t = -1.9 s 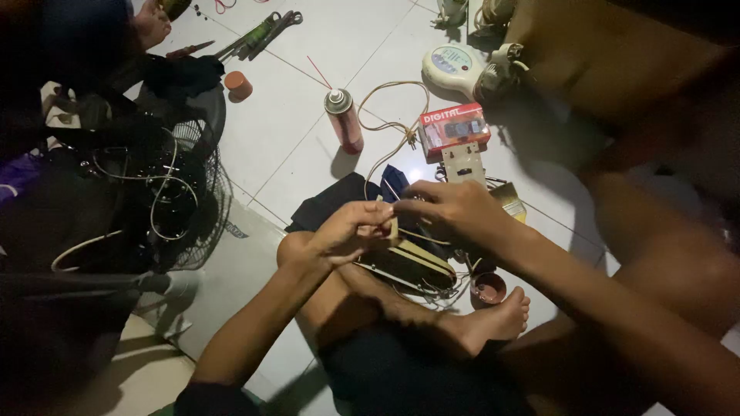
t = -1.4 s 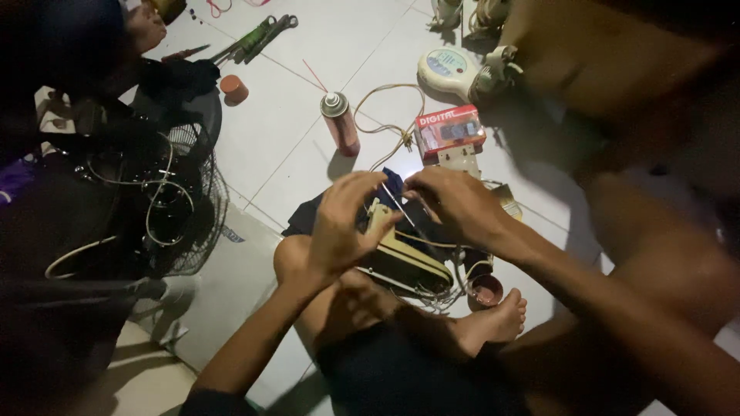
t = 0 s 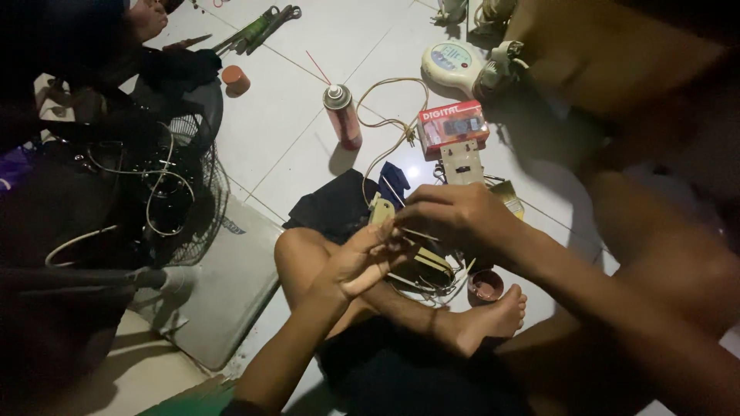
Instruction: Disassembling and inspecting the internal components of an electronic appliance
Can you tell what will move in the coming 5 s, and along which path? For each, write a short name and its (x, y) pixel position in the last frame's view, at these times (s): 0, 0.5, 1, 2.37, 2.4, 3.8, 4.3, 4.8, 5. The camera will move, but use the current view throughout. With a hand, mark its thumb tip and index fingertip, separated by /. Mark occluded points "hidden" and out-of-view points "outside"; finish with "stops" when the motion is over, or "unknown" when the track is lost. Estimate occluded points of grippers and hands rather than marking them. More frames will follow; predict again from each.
beige plastic fan base housing: (409, 257) (409, 257) (409, 257) (409, 257) (409, 257) (409, 257) (409, 257) (396, 250) (394, 249)
cream sleeved wire: (407, 230) (410, 218) (400, 226) (402, 230) (402, 230) (408, 228) (407, 218) (410, 203) (407, 199)
left hand: (386, 220)/(391, 232) (396, 218)/(405, 210) (393, 207)/(394, 212) (395, 221)/(395, 228) (393, 224)/(394, 230) (361, 213)/(363, 227) (364, 237)/(351, 214) (367, 250)/(359, 241) (380, 224)/(367, 229)
right hand: (417, 232)/(403, 220) (417, 212)/(412, 205) (419, 215)/(405, 212) (422, 227)/(407, 219) (424, 229)/(406, 220) (431, 228)/(419, 233) (440, 237)/(418, 227) (435, 224)/(415, 210) (436, 217)/(412, 201)

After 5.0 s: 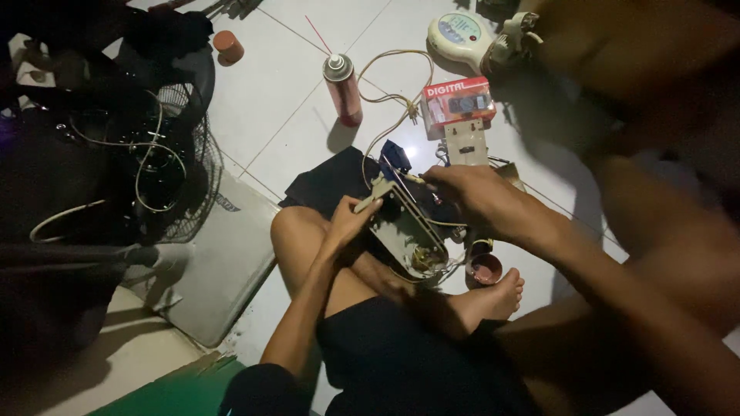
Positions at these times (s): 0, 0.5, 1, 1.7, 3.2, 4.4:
beige plastic fan base housing: (401, 231) (403, 222) (392, 210) (384, 194) (402, 191) (404, 195)
cream sleeved wire: (415, 179) (416, 181) (396, 198) (404, 202) hidden hidden
left hand: (381, 204)/(367, 209) (371, 191)/(386, 196) (364, 191)/(364, 196) (372, 208)/(365, 194) (384, 211)/(381, 205) (376, 238)/(399, 231)
right hand: (445, 199)/(420, 181) (452, 226)/(412, 177) (445, 220)/(430, 207) (450, 216)/(431, 198) (433, 202)/(420, 187) (417, 203)/(420, 213)

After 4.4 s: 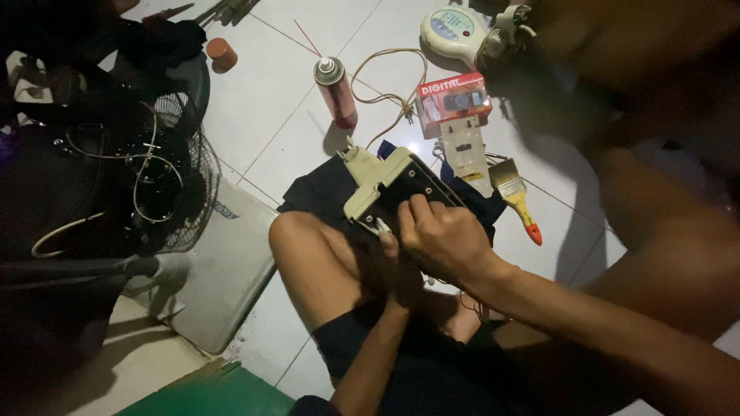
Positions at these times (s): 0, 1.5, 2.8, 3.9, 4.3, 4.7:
beige plastic fan base housing: (399, 199) (405, 199) (395, 187) (454, 210) (447, 215) (438, 219)
left hand: (376, 240)/(399, 232) (423, 228)/(422, 230) (419, 221)/(428, 229) (404, 180)/(394, 177) (418, 195)/(420, 192) (399, 190)/(394, 195)
right hand: (412, 207)/(415, 217) (413, 213)/(415, 224) (431, 221)/(415, 205) (510, 179)/(489, 167) (491, 182)/(472, 173) (476, 181)/(454, 176)

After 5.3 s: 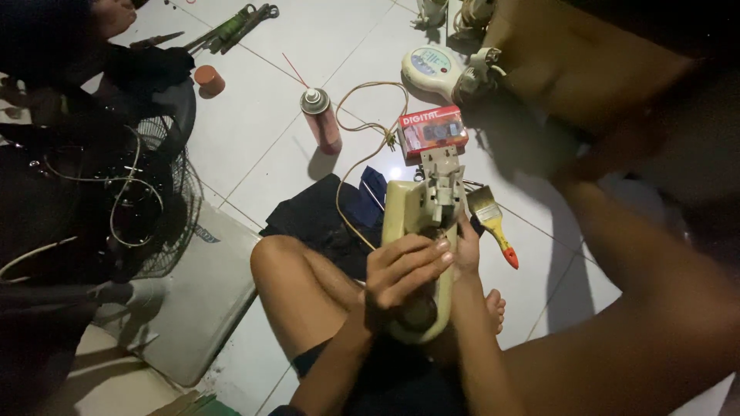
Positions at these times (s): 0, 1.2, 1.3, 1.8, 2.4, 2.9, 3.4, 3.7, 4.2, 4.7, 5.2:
beige plastic fan base housing: (421, 248) (431, 241) (427, 239) (423, 243) (416, 236) (344, 214) (353, 198) (342, 204) (357, 224) (384, 229) (381, 225)
long black-handled screwdriver: hidden hidden hidden hidden hidden (397, 235) (397, 235) (397, 235) (438, 217) (413, 253) (410, 244)
left hand: (443, 270)/(455, 258) (397, 228)/(396, 229) (387, 220)/(382, 223) (393, 223)/(385, 224) (387, 229)/(340, 192) (310, 187)/(293, 177) (324, 177)/(299, 172) (322, 184)/(292, 183) (353, 201)/(330, 200) (380, 209)/(364, 196) (380, 203)/(360, 193)
right hand: (464, 208)/(443, 205) (474, 212)/(459, 205) (475, 212)/(461, 206) (472, 209)/(453, 202) (467, 209)/(447, 204) (466, 178)/(463, 182) (425, 244)/(433, 230) (405, 238)/(411, 218) (438, 233)/(446, 226) (425, 277)/(421, 251) (430, 274)/(419, 247)

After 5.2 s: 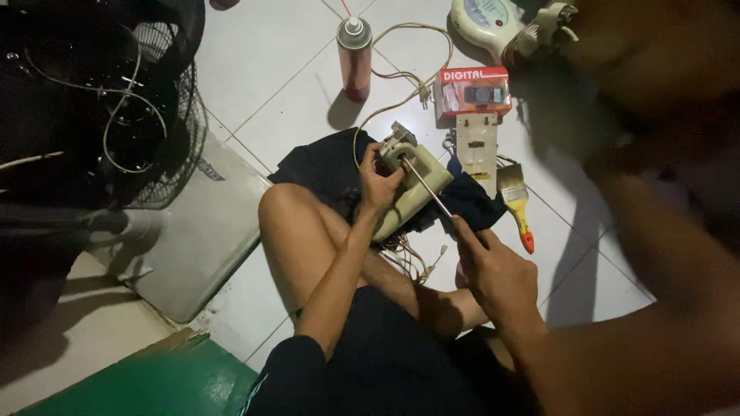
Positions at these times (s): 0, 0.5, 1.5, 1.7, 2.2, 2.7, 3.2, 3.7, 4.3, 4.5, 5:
long black-handled screwdriver: (450, 216) (460, 216) (473, 221) (475, 216) (462, 202) (451, 208) (457, 212) (467, 219) (454, 194) (464, 199) (456, 188)
left hand: (412, 163)/(392, 148) (415, 163)/(398, 145) (419, 158)/(409, 134) (418, 156)/(408, 133) (408, 157)/(398, 139) (403, 156)/(391, 139) (407, 156)/(395, 140) (416, 165)/(404, 143) (406, 164)/(388, 139) (401, 167)/(383, 141) (397, 164)/(372, 142)
right hand: (465, 250)/(457, 220) (473, 237)/(461, 219) (481, 236)/(469, 212) (484, 233)/(471, 209) (482, 243)/(468, 202) (460, 237)/(456, 211) (468, 239)/(463, 213) (483, 241)/(461, 215) (488, 215)/(459, 185) (472, 216)/(494, 203) (498, 205)/(494, 185)

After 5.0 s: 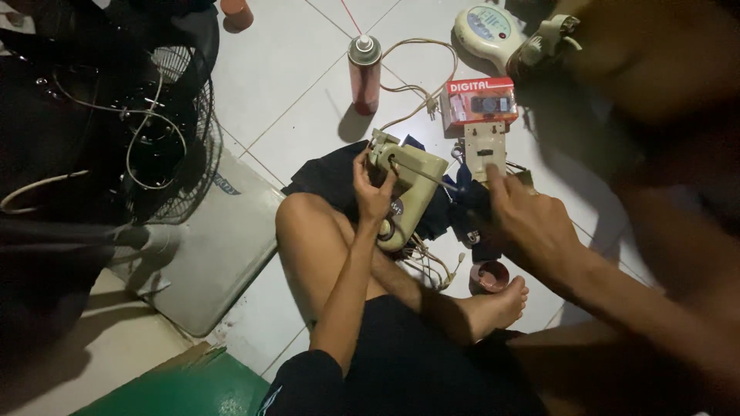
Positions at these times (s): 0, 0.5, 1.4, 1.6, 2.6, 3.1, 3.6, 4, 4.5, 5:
long black-handled screwdriver: (456, 191) (464, 188) (469, 186) (473, 189) (469, 198) (479, 193) (480, 191) (486, 187) (479, 201) (481, 185)
right hand: (498, 207)/(493, 187) (490, 208)/(506, 186) (505, 214)/(500, 202) (506, 212)/(502, 187) (488, 211)/(503, 209) (506, 196)/(508, 187) (495, 203)/(500, 209) (506, 185)/(511, 183) (495, 213)/(501, 212) (502, 195)/(501, 186)

